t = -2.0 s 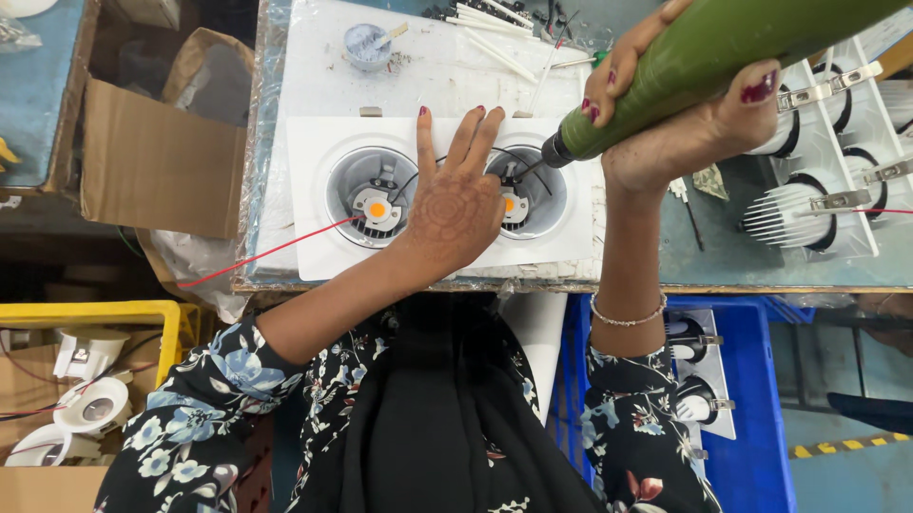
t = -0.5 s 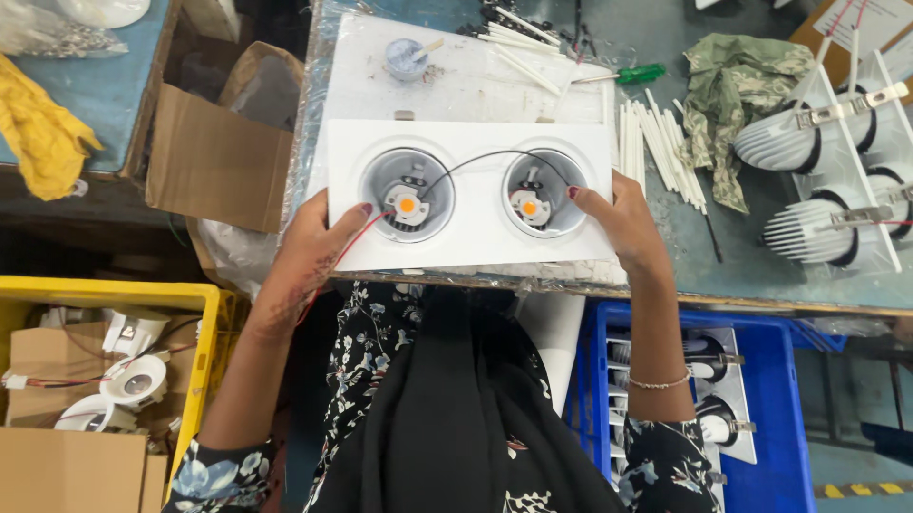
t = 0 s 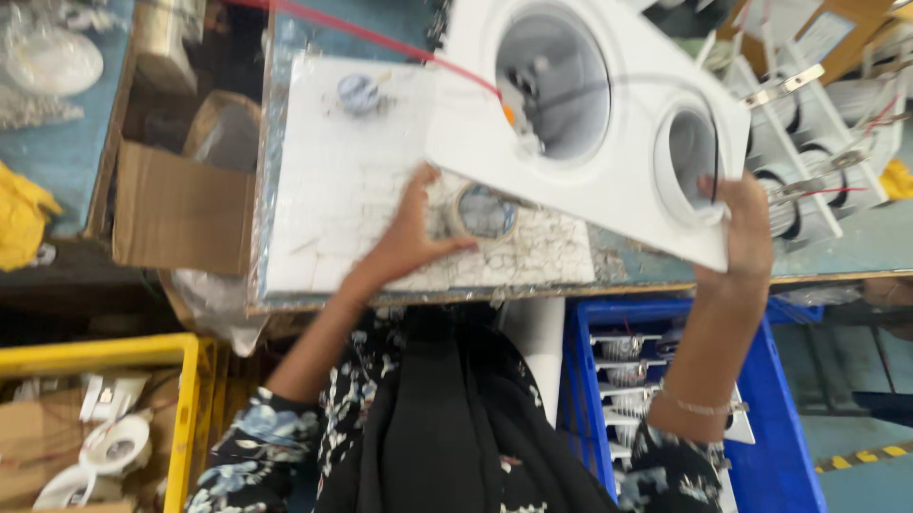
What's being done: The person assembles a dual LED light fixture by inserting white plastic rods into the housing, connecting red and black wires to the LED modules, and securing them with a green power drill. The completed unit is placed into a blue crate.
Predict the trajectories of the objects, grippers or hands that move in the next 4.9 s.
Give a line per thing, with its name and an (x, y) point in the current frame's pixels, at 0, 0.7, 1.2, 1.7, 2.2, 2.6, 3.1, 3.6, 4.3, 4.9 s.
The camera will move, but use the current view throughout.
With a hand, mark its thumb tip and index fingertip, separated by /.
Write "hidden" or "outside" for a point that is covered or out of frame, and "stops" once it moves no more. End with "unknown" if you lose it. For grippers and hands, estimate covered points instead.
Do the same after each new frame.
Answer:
white dual LED light fixture: (599, 128) (483, 219) (475, 217) (473, 212) (467, 200) (449, 206) (458, 203) (466, 202) stops
red wire: (378, 38) (323, 261) (328, 297) (329, 279) (314, 260) (303, 220) stops
black wire: (642, 78) (513, 185) (495, 186) (480, 182) (470, 172) stops
left hand: (476, 240)/(436, 157) (403, 258)/(394, 217) (403, 259)/(389, 207) (376, 265)/(373, 186) (390, 233)/(375, 178) (389, 238)/(363, 171) (391, 239)/(352, 171) (395, 234)/(357, 165) (397, 236)/(350, 168) (399, 223)/(355, 168)
right hand: (717, 187)/(705, 174) (589, 225)/(578, 214) (587, 207)/(576, 196) (585, 229)/(577, 213) (569, 226)/(570, 203) (629, 87)/(662, 68) outside outside outside outside

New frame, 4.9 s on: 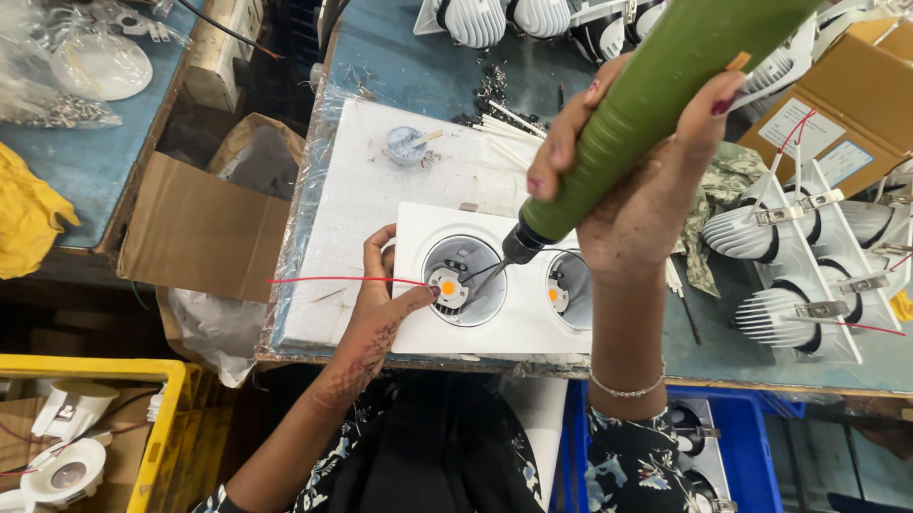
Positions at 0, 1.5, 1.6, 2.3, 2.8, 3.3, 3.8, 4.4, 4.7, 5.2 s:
green power drill: (656, 93) (641, 121) (616, 135) (614, 129) (622, 129) (610, 136) (611, 141) (626, 143) (628, 140) (634, 139)
left hand: (438, 292)/(399, 228) (438, 295)/(408, 230) (431, 291)/(391, 227) (421, 289)/(412, 243) (419, 291)/(411, 255) (422, 292)/(410, 252) (420, 293)/(413, 253) (419, 297)/(415, 247) stops
right hand: (756, 116)/(601, 122) (726, 137)/(585, 137) (723, 120)/(581, 121) (705, 129)/(565, 137) (713, 135)/(572, 143) (701, 137)/(569, 145) (702, 132)/(569, 142) (728, 153)/(575, 148) (734, 146)/(569, 142) (730, 160)/(573, 149)

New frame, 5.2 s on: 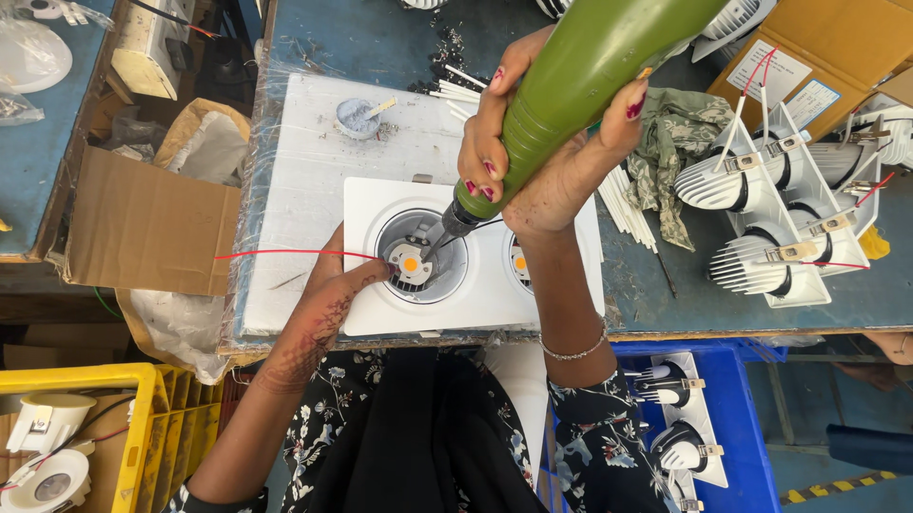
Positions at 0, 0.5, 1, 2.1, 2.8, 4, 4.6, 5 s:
green power drill: (571, 83) (557, 88) (569, 86) (582, 83) (584, 88) (582, 90) (616, 122) (577, 135)
left hand: (390, 271)/(381, 221) (391, 273)/(385, 223) (390, 267)/(382, 228) (385, 269)/(372, 234) (388, 272)/(387, 239) (394, 270)/(389, 241) (401, 270)/(397, 238) (399, 271)/(398, 227)
right hand: (668, 96)/(510, 99) (654, 90)/(503, 99) (660, 80)/(515, 94) (668, 74)/(522, 94) (669, 84)/(524, 104) (663, 89)/(525, 110) (515, 128)/(515, 114) (503, 144)/(520, 129)

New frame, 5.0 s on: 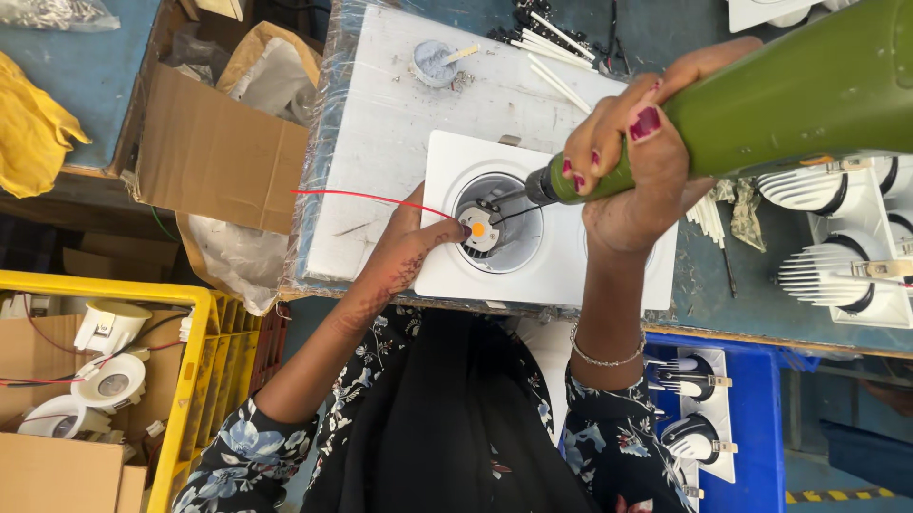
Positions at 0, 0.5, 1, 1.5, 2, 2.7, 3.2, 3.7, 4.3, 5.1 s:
white dual LED light fixture: (549, 225) (549, 223) (548, 221) (548, 223) (549, 221) (584, 259) stops
green power drill: (756, 114) (750, 114) (773, 90) (768, 71) (769, 76) (734, 113) (741, 126) (788, 100) hidden hidden
red wire: (378, 197) (378, 197) (378, 197) (378, 197) (378, 197) (405, 252) (489, 245) (455, 254) (440, 165) (464, 225)
black wire: (521, 212) (521, 212) (521, 212) (521, 212) (521, 212) (521, 212) (521, 212) (521, 212) (517, 215) (549, 190)
left hand: (463, 232)/(464, 183) (463, 231)/(464, 183) (462, 229)/(464, 184) (459, 230)/(459, 182) (458, 229)/(461, 186) (504, 226)/(519, 204) (489, 221)/(480, 227) (514, 228)/(503, 223) (547, 183)/(551, 163) (576, 239)/(593, 201)
right hand: (651, 113)/(673, 95) (651, 117)/(675, 98) (653, 104)/(665, 93) (651, 85)/(658, 79) (621, 111)/(632, 96) (734, 84)/(704, 86) (876, 44)/(781, 83) (787, 83)/(758, 74) (564, 193)/(565, 161) (629, 219)/(632, 213)

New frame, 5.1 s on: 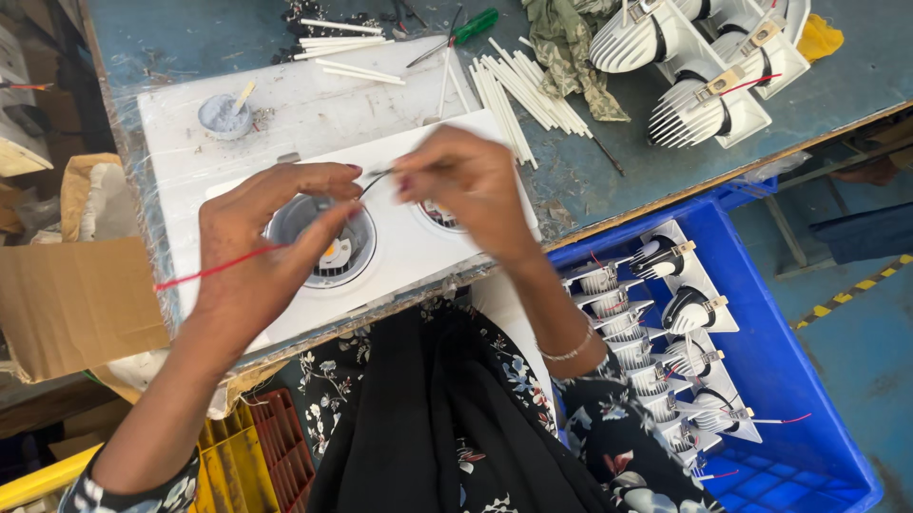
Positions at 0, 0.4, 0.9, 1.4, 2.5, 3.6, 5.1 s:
white dual LED light fixture: (378, 225) (378, 225) (367, 228) (344, 203) (347, 206) (327, 215) (306, 222)
red wire: (221, 266) (147, 270) (147, 270) (170, 353) (9, 351) (9, 351) (195, 364)
black wire: (377, 177) (402, 168) (402, 168) (371, 136) (312, 235) (284, 226) (169, 130)
left hand: (360, 217)/(350, 176) (109, 214)/(187, 144) (293, 264)/(283, 224) (316, 265)/(291, 230) (296, 261)/(296, 209) (215, 254)/(256, 204) (105, 65)/(114, 71)
right hand: (411, 170)/(409, 164) (580, 176)/(581, 172) (510, 216)/(508, 199) (474, 127)/(473, 131) (355, 221)/(372, 229) (328, 224)/(355, 212) (317, 283)/(321, 269)

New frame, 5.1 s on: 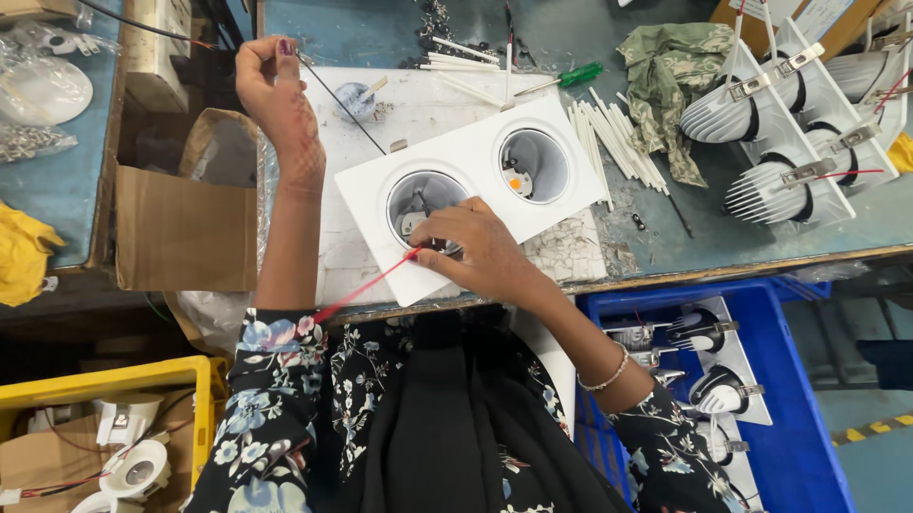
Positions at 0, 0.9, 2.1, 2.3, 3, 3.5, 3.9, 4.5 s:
white dual LED light fixture: (472, 195) (478, 198) (491, 198) (494, 203) (480, 204) (476, 205) stops
red wire: (368, 284) (453, 263) (448, 256) (450, 262) (440, 253) (435, 257) stops
black wire: (340, 103) (426, 124) stops
left hand: (286, 41)/(289, 47) (391, 201)/(398, 191) (343, 184)/(395, 176) (353, 193)/(398, 180) (380, 214)/(393, 193) (374, 212)/(385, 183) (370, 215)/(384, 183) (366, 221)/(381, 184)
right hand: (418, 259)/(420, 248) (452, 213)/(467, 223) (447, 211)/(468, 218) (451, 218)/(470, 223) (432, 214)/(450, 219) (426, 221)/(446, 227) stops

